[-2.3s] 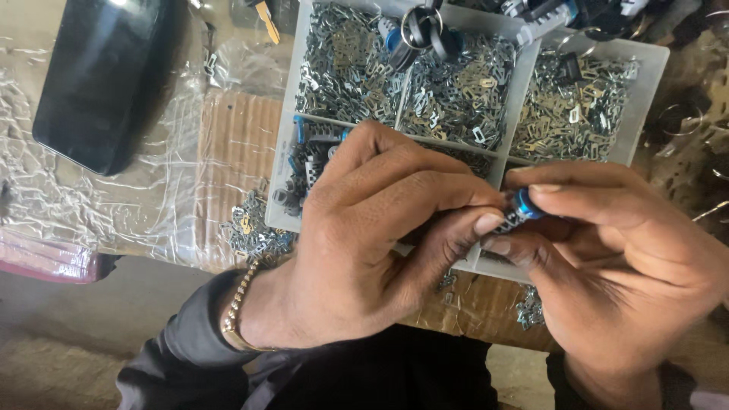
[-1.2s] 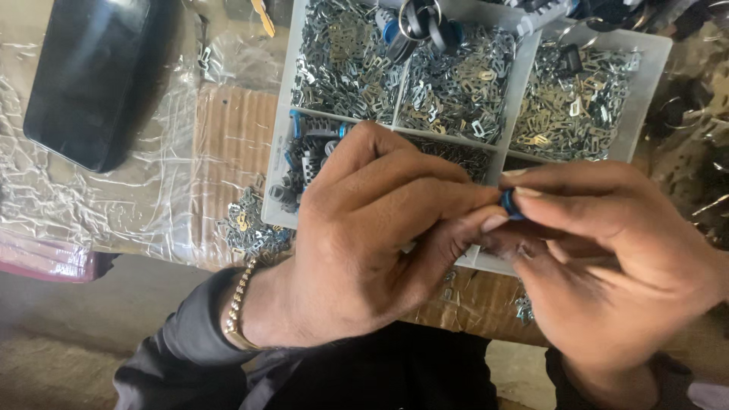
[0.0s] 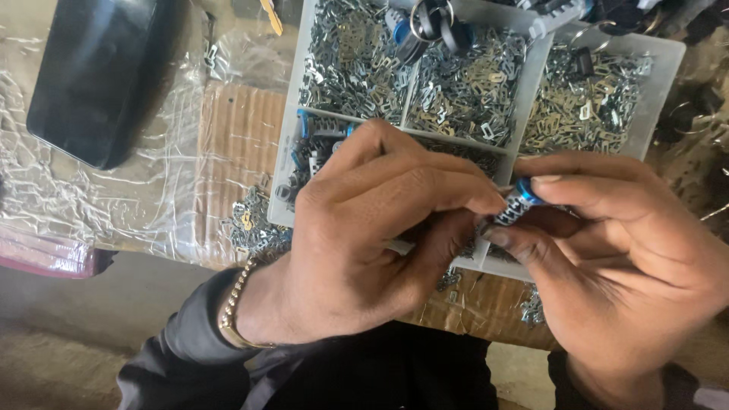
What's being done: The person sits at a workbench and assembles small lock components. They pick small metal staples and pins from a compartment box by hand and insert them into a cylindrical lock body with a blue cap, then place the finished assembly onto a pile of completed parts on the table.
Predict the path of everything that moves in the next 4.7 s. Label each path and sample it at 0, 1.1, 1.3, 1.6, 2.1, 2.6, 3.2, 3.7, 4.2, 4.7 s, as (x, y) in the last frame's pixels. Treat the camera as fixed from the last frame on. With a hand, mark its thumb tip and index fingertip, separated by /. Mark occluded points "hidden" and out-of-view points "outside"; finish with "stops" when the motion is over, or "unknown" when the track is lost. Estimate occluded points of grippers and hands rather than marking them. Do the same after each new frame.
grey lock cylinder with blue cap: (516, 203) (508, 210) (507, 211) (532, 190) (521, 209) (521, 198) (530, 189) (522, 208) (518, 218) (532, 187)
left hand: (478, 215)/(489, 193) (464, 229)/(470, 209) (465, 230)/(464, 212) (480, 200)/(483, 172) (490, 212)/(484, 184) (489, 201)/(484, 172) (476, 203)/(487, 180) (481, 216)/(489, 198) (484, 231)/(469, 213) (474, 203)/(484, 187)
right hand: (519, 216)/(552, 174) (502, 225)/(536, 193) (503, 229)/(535, 202) (507, 200)/(542, 159) (521, 213)/(552, 181) (513, 212)/(548, 173) (515, 210)/(557, 162) (514, 217)/(548, 182) (507, 228)/(541, 197) (518, 203)/(561, 152)

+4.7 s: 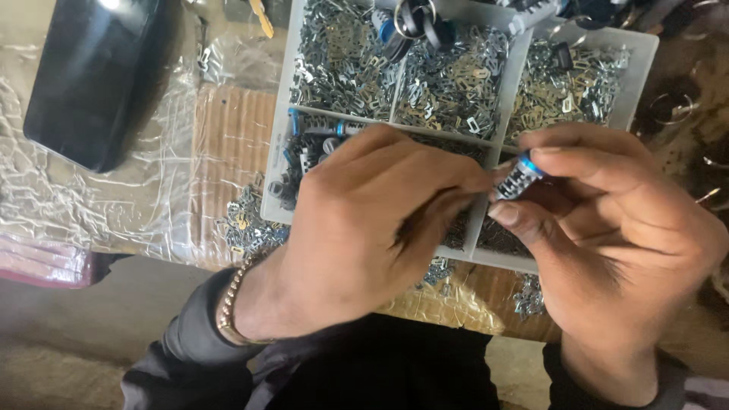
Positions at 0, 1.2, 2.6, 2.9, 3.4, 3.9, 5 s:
grey lock cylinder with blue cap: (518, 179) (544, 175) (515, 203) (473, 233) (589, 379) (485, 369) (690, 409)
left hand: (462, 195)/(471, 178) (442, 194)/(457, 163) (451, 225)/(447, 202) (476, 228)/(468, 198) (558, 245)/(577, 228) unknown
right hand: (506, 195)/(545, 143) (518, 194)/(568, 141) (518, 214)/(542, 179) (490, 239)/(506, 214) (558, 372)/(607, 343) (475, 391)/(510, 372) outside

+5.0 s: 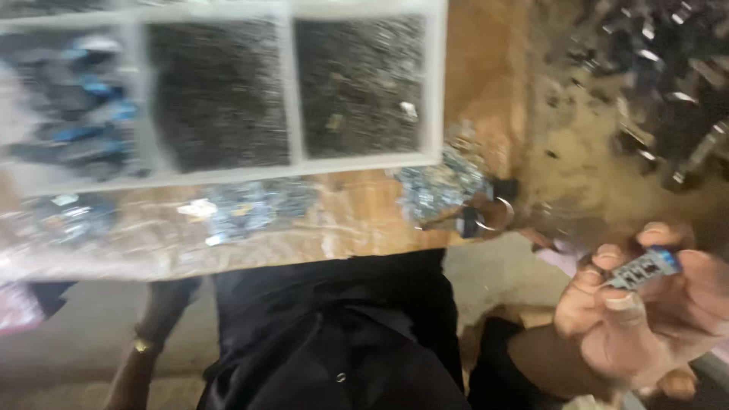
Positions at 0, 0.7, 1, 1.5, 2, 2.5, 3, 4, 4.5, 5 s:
grey lock cylinder with blue cap: (644, 269) (506, 308) (466, 305) (439, 308) (416, 306) (401, 318) (427, 311) (342, 331) (406, 319) (411, 309)
left hand: (214, 315)/(217, 307) (383, 257)/(399, 207) (362, 262)/(385, 226) (363, 267)/(386, 237) (373, 321)/(376, 301) (379, 318)/(376, 281) (332, 280)/(326, 273) (300, 375)/(299, 361) (350, 320)/(343, 303) (317, 316)/(295, 314)
right hand: (623, 308)/(646, 284) (492, 335)/(531, 296) (455, 331)/(486, 290) (427, 330)/(454, 296) (413, 322)/(423, 280) (400, 336)/(409, 298) (421, 333)/(439, 282) (353, 356)/(351, 319) (407, 344)/(413, 297) (405, 335)/(421, 288)

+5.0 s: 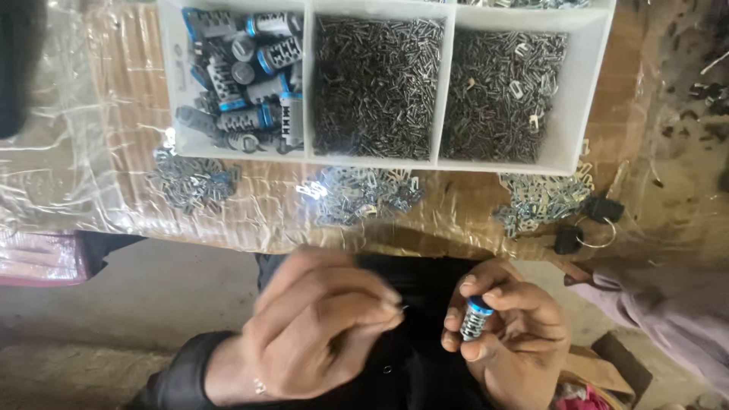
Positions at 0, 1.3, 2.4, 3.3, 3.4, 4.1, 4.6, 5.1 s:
grey lock cylinder with blue cap: (475, 318) (480, 319) (404, 348) (439, 301) (425, 294) (415, 301) (409, 292) (561, 324)
left hand: (389, 310)/(375, 304) (394, 269)/(399, 254) (401, 369)/(401, 322) (313, 243)/(309, 234) (319, 280)/(314, 275) (304, 266)/(279, 232) (363, 312)/(355, 298) (524, 332)/(547, 298)
right hand: (466, 342)/(488, 298) (474, 336)/(495, 295) (429, 359)/(436, 335) (442, 326)/(459, 283) (427, 324)/(446, 276) (424, 327)/(424, 283) (420, 321)/(424, 285) (524, 332)/(509, 332)

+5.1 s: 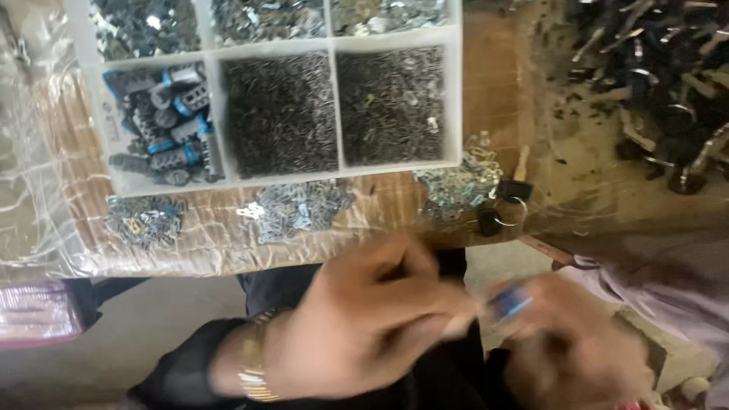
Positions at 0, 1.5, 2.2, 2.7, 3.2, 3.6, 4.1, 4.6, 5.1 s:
grey lock cylinder with blue cap: (508, 303) (323, 360) (367, 324) (334, 345) hidden hidden hidden hidden hidden
grey lock cylinder with blue cap: (178, 156) (178, 156) (178, 156) (178, 156) (151, 166) (366, 18) (369, 85) (393, 103) (378, 100)
left hand: (463, 314)/(475, 279) outside/(275, 377) (302, 369)/(312, 345) (252, 396)/(261, 357) (188, 208)/(150, 154) (281, 132)/(271, 137) (314, 121)/(293, 99) (333, 117)/(313, 96) (313, 119)/(305, 81)
right hand: (479, 316)/(462, 318) (382, 346)/(376, 339) (395, 317)/(383, 304) (381, 317)/(378, 288) (404, 241)/(399, 174) (346, 26)/outside (362, 109)/(364, 28) (387, 117)/(399, 74) (380, 113)/(387, 60)

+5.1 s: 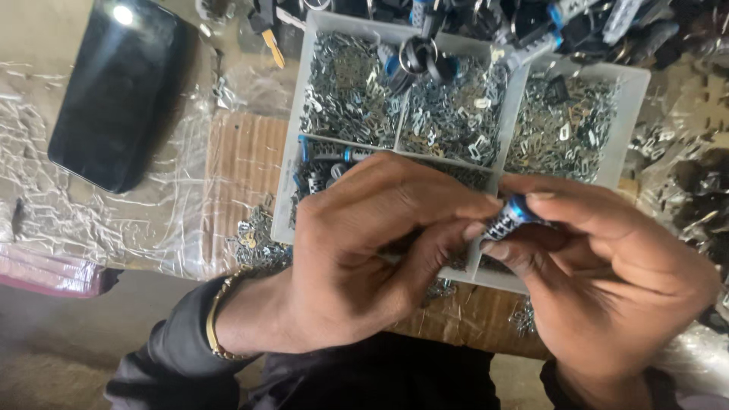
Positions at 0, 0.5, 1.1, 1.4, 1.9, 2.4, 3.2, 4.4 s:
grey lock cylinder with blue cap: (508, 218) (497, 222) (494, 222) (499, 222) (526, 198) (504, 226) (533, 200) (501, 228)
left hand: (471, 234)/(484, 210) (459, 244)/(455, 226) (460, 232)/(438, 208) (463, 236)/(436, 216) (433, 215)/(451, 186) (470, 233)/(453, 205) (441, 215)/(453, 189) (459, 241)/(441, 232)
right hand: (509, 231)/(534, 195) (503, 230)/(521, 205) (498, 230)/(515, 200) (498, 235)/(515, 203) (507, 216)/(536, 171) (508, 232)/(533, 201) (517, 222)/(563, 177) (500, 233)/(528, 212)

